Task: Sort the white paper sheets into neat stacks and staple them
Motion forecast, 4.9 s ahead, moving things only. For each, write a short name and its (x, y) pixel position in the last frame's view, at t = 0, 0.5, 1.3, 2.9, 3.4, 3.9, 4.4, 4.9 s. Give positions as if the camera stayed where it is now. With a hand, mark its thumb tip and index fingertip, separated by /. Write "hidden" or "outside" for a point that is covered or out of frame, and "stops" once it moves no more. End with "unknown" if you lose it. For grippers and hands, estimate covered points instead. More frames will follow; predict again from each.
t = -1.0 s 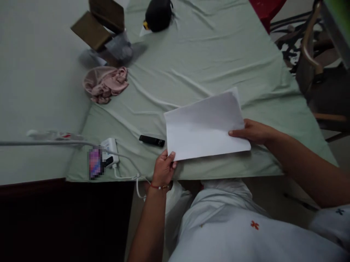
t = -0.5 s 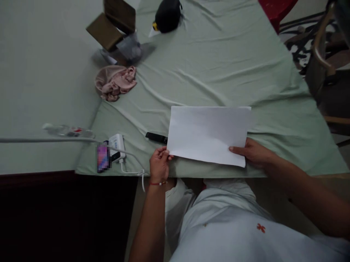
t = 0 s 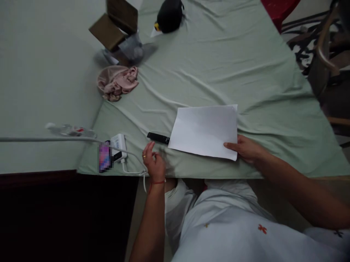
stack of white paper sheets: (205, 131) (202, 128) (215, 134) (212, 129) (215, 124) (216, 118) (218, 113) (216, 121)
left hand: (158, 153)/(155, 142) (163, 153)/(165, 136) (190, 141)/(188, 141) (185, 145)/(184, 141) (188, 146)/(184, 142) (185, 143)/(184, 150) (187, 144)/(185, 148) (181, 142)/(180, 142)
right hand: (221, 145)/(223, 146) (216, 142)/(218, 144) (240, 124)/(241, 127) unknown

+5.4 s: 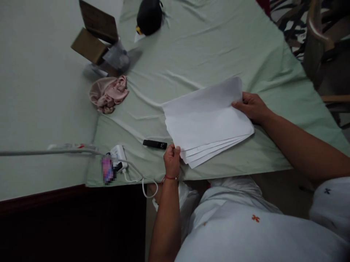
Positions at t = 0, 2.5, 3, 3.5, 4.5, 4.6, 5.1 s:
stack of white paper sheets: (208, 121) (199, 122) (200, 124) (196, 117) (212, 132) (212, 133) (199, 135)
left hand: (179, 146)/(179, 148) (180, 143)/(173, 138) (178, 145)/(170, 137) unknown
right hand: (229, 104)/(230, 103) (231, 115)/(232, 111) (227, 122)/(229, 114) (223, 116)/(230, 120) (187, 118)/(186, 114) (187, 117)/(188, 117) (189, 120)/(180, 102)

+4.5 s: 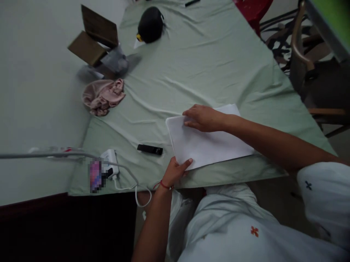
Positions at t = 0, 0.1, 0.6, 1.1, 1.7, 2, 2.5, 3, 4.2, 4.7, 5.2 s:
stack of white paper sheets: (209, 138) (209, 139) (197, 141) (180, 133) (193, 123) (193, 120) (195, 120) (195, 118) (196, 116) stops
left hand: (193, 159)/(188, 164) (193, 157)/(189, 162) (179, 159)/(177, 165) unknown
right hand: (184, 124)/(183, 120) (184, 123)/(186, 123) (187, 126)/(179, 109) (211, 131)/(209, 122) (215, 129)/(226, 132) (217, 128)/(224, 130) (216, 125)/(224, 129) (218, 123)/(224, 128) (218, 122)/(225, 126) stops

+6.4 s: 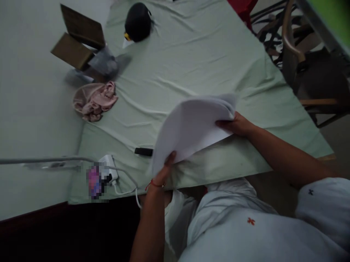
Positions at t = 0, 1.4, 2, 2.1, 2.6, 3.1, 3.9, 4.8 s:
stack of white paper sheets: (191, 127) (165, 132) (187, 128) (190, 127) (193, 129) (198, 136) (191, 137) (210, 135)
left hand: (176, 153)/(171, 150) (172, 161)/(162, 157) (175, 159)/(173, 164) (170, 159)/(171, 161) (166, 159)/(167, 160) (153, 161)/(151, 163) (151, 165)/(145, 149) (160, 160)/(169, 152)
right hand: (215, 126)/(220, 127) (216, 113)/(216, 113) (214, 133)/(217, 133) (215, 131)/(218, 132) (215, 133)/(215, 132) unknown

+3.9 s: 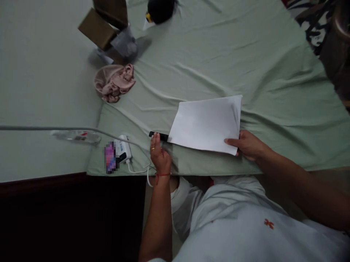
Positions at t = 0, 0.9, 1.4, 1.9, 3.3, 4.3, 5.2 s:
stack of white paper sheets: (208, 124) (229, 125) (202, 123) (211, 112) (213, 106) (209, 115) (217, 123)
left hand: (163, 149)/(159, 133) (176, 143)/(183, 138) (181, 138)/(181, 135) (188, 142)/(183, 136) (189, 140)/(184, 140) (183, 131)/(180, 128) (194, 139)/(187, 135)
right hand: (221, 141)/(230, 145) (256, 131)/(260, 136) (234, 110)/(234, 109) (241, 103)/(244, 107) (243, 98)/(248, 103) (246, 103)/(241, 102) (241, 118)/(248, 115)

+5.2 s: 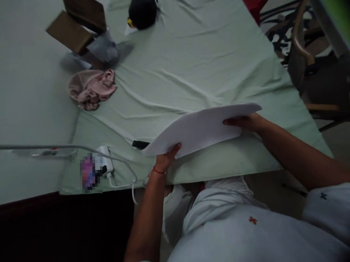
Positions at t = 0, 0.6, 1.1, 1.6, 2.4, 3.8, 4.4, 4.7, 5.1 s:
stack of white paper sheets: (201, 130) (205, 135) (201, 129) (211, 140) (213, 141) (205, 142) (205, 143) (202, 141) (209, 136)
left hand: (180, 146)/(173, 142) (181, 149)/(179, 146) (185, 146)/(182, 146) (185, 151)/(183, 150) (178, 150)/(176, 148) (173, 157)/(172, 159) (171, 157)/(170, 158) (168, 165)/(166, 164) (172, 165)/(171, 164)
right hand: (223, 124)/(230, 121) (225, 123)/(226, 118) (221, 114)/(223, 109) (197, 118)/(202, 118) (204, 112)/(207, 116) (242, 158)/(236, 159) (240, 133)/(238, 120) (239, 147)/(252, 127) (238, 142)/(236, 139)

